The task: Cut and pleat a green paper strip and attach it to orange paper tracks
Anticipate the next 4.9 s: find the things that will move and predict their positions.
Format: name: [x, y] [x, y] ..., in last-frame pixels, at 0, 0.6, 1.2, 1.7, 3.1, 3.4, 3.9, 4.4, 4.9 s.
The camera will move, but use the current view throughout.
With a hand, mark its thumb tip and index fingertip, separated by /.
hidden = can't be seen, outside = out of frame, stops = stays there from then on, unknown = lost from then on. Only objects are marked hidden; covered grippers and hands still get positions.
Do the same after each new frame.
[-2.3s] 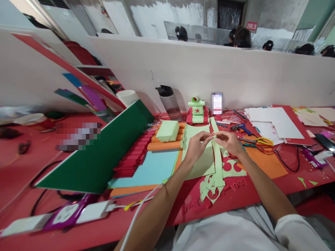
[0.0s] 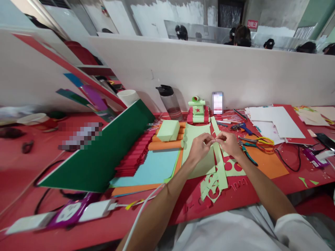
long light green paper strip: [220, 164] [217, 164] [218, 162] [218, 162] [217, 162] [217, 162] [216, 162] [216, 160] [216, 159]
left hand: [215, 140]/[214, 142] [216, 138]/[215, 136] [216, 137]/[215, 137] [215, 137]/[215, 134] [215, 137]/[214, 139] stops

